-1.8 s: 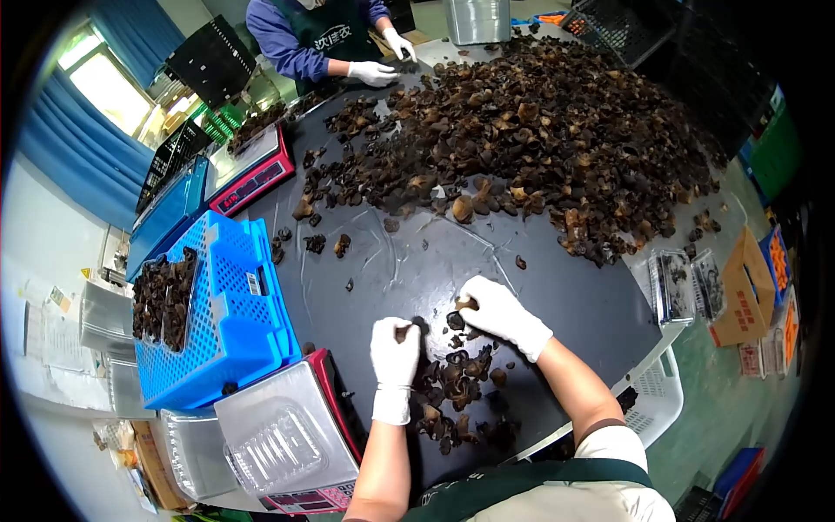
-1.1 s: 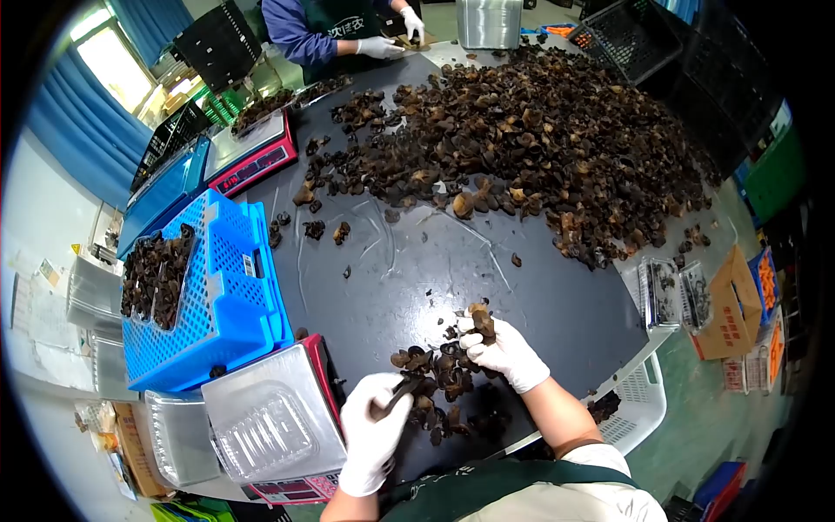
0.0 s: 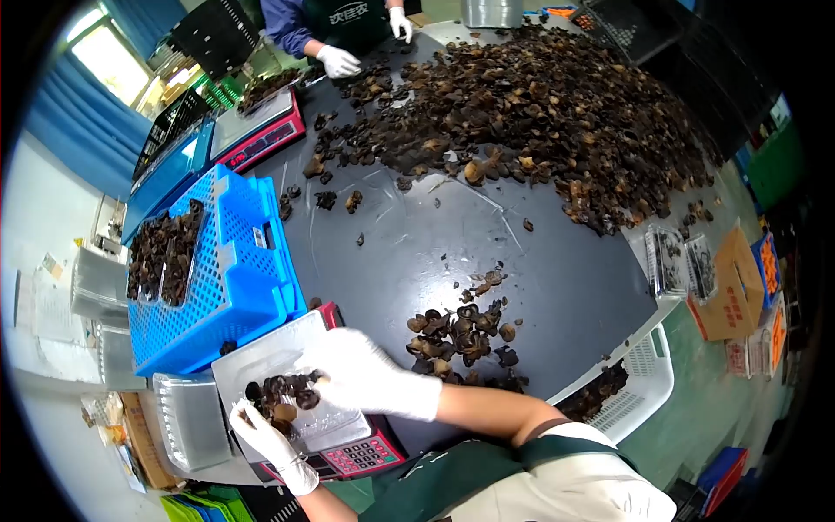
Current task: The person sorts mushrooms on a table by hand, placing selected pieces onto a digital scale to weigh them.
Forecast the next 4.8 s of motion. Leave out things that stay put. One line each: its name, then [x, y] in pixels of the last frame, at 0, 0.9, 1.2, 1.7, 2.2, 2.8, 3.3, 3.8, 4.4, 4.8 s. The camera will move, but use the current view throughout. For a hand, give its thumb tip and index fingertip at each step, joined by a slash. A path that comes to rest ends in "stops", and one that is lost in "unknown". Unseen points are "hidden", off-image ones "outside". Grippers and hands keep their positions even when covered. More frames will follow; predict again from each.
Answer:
large handful of brown mushrooms: hidden hidden hidden hidden hidden [449, 360] [433, 349] [434, 341] [434, 330] [435, 348]
left hand: [245, 406]/[243, 403] [436, 378]/[422, 347] [435, 373]/[418, 341] [452, 361]/[447, 342] [455, 355]/[450, 344] [441, 346]/[450, 346] [420, 331]/[431, 324] [472, 320]/[473, 299] [446, 325]/[442, 320] [432, 349]/[439, 343]
right hand: [321, 380]/[306, 363] [486, 344]/[482, 328] [577, 363]/[582, 350] [472, 360]/[475, 350] [466, 355]/[464, 339] [460, 357]/[454, 328] [549, 356]/[541, 344] [532, 331]/[530, 312] [478, 371]/[482, 324] [512, 347]/[508, 327]

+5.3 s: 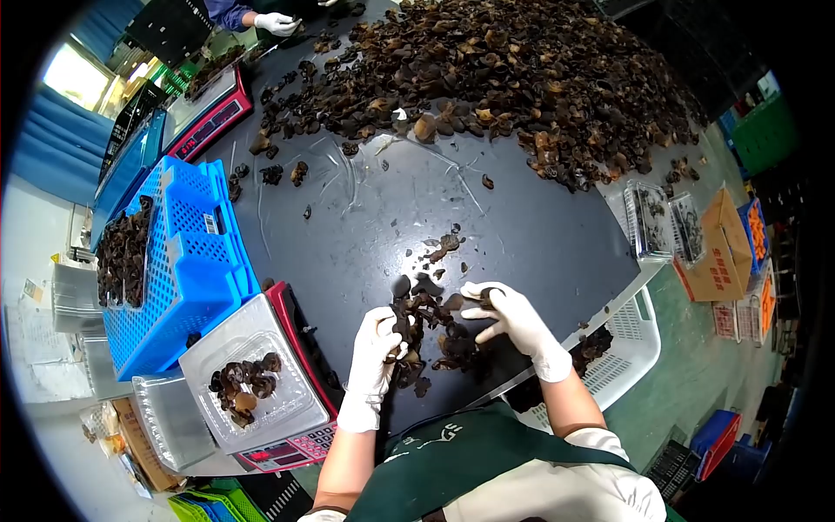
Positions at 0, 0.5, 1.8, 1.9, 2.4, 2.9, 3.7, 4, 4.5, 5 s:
large handful of brown mushrooms: [395, 342] [369, 366] [342, 410] [276, 417] [242, 398] [248, 392] stops
handful of dark mushrooms: hidden [423, 317] [373, 306] [368, 312] [237, 365] [272, 367] stops
few brown mushroom pieces: hidden hidden hidden hidden hidden hidden [450, 347] [450, 347] [455, 350] [395, 340]
left hand: [397, 333]/[392, 308] [378, 349]/[382, 345] [360, 412]/[340, 393] [291, 411]/[271, 400] [280, 404]/[223, 377] [280, 428]/[201, 395] [415, 346]/[410, 341] [455, 374]/[448, 363] [455, 366]/[455, 339] [390, 340]/[394, 325]
right hand: [488, 290]/[468, 288] [490, 323]/[485, 301] [371, 324]/[366, 292] [368, 319]/[361, 291] [255, 402]/[244, 384] [417, 324]/[408, 299] [471, 315]/[471, 310] [473, 312]/[470, 301] [502, 358]/[494, 349] [502, 346]/[503, 337]

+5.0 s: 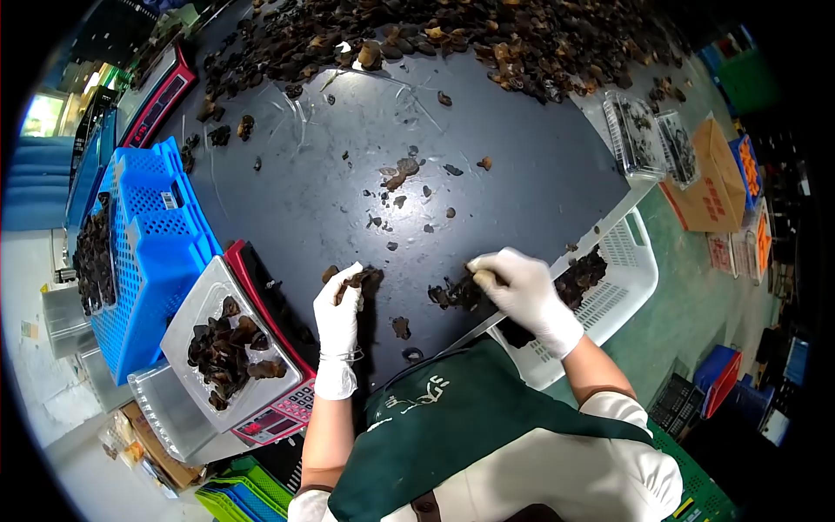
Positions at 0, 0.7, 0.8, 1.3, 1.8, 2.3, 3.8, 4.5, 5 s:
clear plastic tray: [228, 352] [228, 352] [228, 352] [228, 352] [247, 340] [247, 337] [229, 351] stops
few brown mushroom pieces: [360, 282] [346, 327] [338, 346] [194, 380] [202, 384] [208, 374] hidden hidden [206, 392]
left hand: [356, 283]/[358, 265] [351, 326]/[343, 321] [338, 349]/[327, 334] [197, 392]/[187, 378] [198, 387]/[191, 379] [184, 392]/[189, 368] [248, 394]/[189, 354] [248, 380]/[180, 348] [273, 417]/[208, 387]
right hand: [478, 275]/[478, 265] [420, 361]/[407, 349] [414, 365]/[405, 358] [410, 365]/[406, 361] [314, 365]/[291, 354] [209, 393]/[172, 369] [314, 335]/[301, 325] [221, 371]/[198, 347] [357, 181]/[355, 160]

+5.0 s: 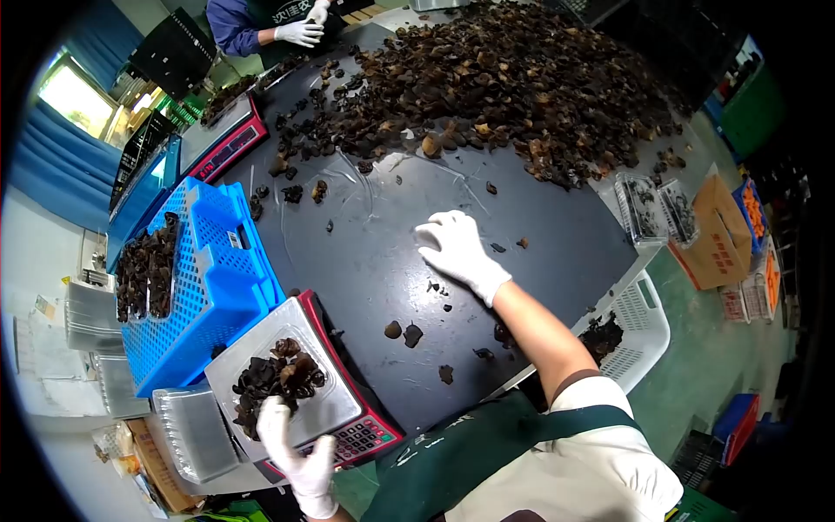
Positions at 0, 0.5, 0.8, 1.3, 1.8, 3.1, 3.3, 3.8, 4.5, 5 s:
round brown mushroom piece: [393, 330] [393, 330] [393, 330] [393, 330] [393, 330] [404, 355] [404, 360] hidden hidden hidden
flat black mushroom piece: [412, 335] [412, 335] [412, 335] [412, 335] [412, 335] [426, 350] [423, 352] [403, 375] hidden hidden
left hand: [341, 436]/[281, 403] [453, 385]/[455, 367] [417, 347]/[416, 329] [346, 370]/[341, 351] [370, 397]/[359, 372] [410, 354]/[411, 345] [415, 363]/[410, 346] [349, 400]/[337, 378] [247, 431]/[234, 404] [255, 436]/[243, 434]
right hand: [423, 251]/[422, 233] [497, 336]/[495, 325] [523, 304]/[514, 295] [451, 347]/[439, 336] [486, 275]/[482, 267] [427, 358]/[411, 343] [422, 363]/[412, 346] [404, 379]/[388, 367] [416, 368]/[403, 359] [421, 361]/[407, 352]

